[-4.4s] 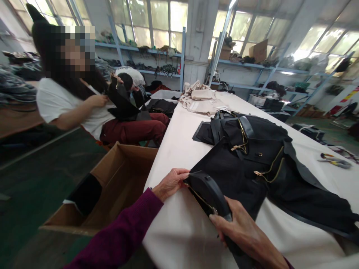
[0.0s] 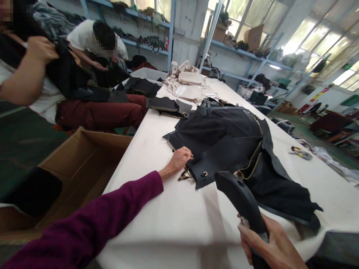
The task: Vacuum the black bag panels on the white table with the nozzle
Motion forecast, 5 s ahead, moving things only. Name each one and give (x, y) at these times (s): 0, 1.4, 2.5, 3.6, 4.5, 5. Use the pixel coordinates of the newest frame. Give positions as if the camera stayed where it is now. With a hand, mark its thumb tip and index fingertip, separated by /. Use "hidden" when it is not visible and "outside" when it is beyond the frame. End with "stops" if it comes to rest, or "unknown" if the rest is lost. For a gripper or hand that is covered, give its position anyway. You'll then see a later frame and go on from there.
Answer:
black vacuum nozzle: (242, 200) (218, 191) (232, 167) (212, 198) (260, 206) hidden
black bag panel with gold zipper: (214, 145) (206, 142) (207, 140) (208, 141) (213, 144) (219, 145)
left hand: (188, 158)/(189, 163) (186, 158)/(187, 157) (184, 157)/(187, 158) (184, 157)/(187, 159) (182, 155)/(184, 155) (172, 138)/(174, 141)
right hand: (235, 221)/(241, 231) (212, 209)/(221, 217) (226, 179)/(232, 191) (211, 217)/(219, 223) (253, 223)/(261, 238) unknown

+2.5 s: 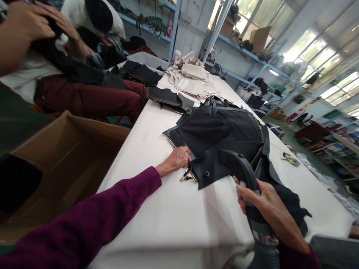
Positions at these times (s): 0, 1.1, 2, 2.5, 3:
black vacuum nozzle: (243, 174) (220, 205) (267, 216) hidden hidden
black bag panel with gold zipper: (213, 142) (214, 143) (218, 146) (224, 147) (230, 155)
left hand: (187, 157)/(190, 158) (187, 157)/(190, 159) (185, 155)/(188, 155) (176, 135)/(177, 139) (196, 156)/(193, 151)
right hand: (235, 186)/(240, 199) (219, 225)/(226, 231) (261, 233)/(265, 247) unknown

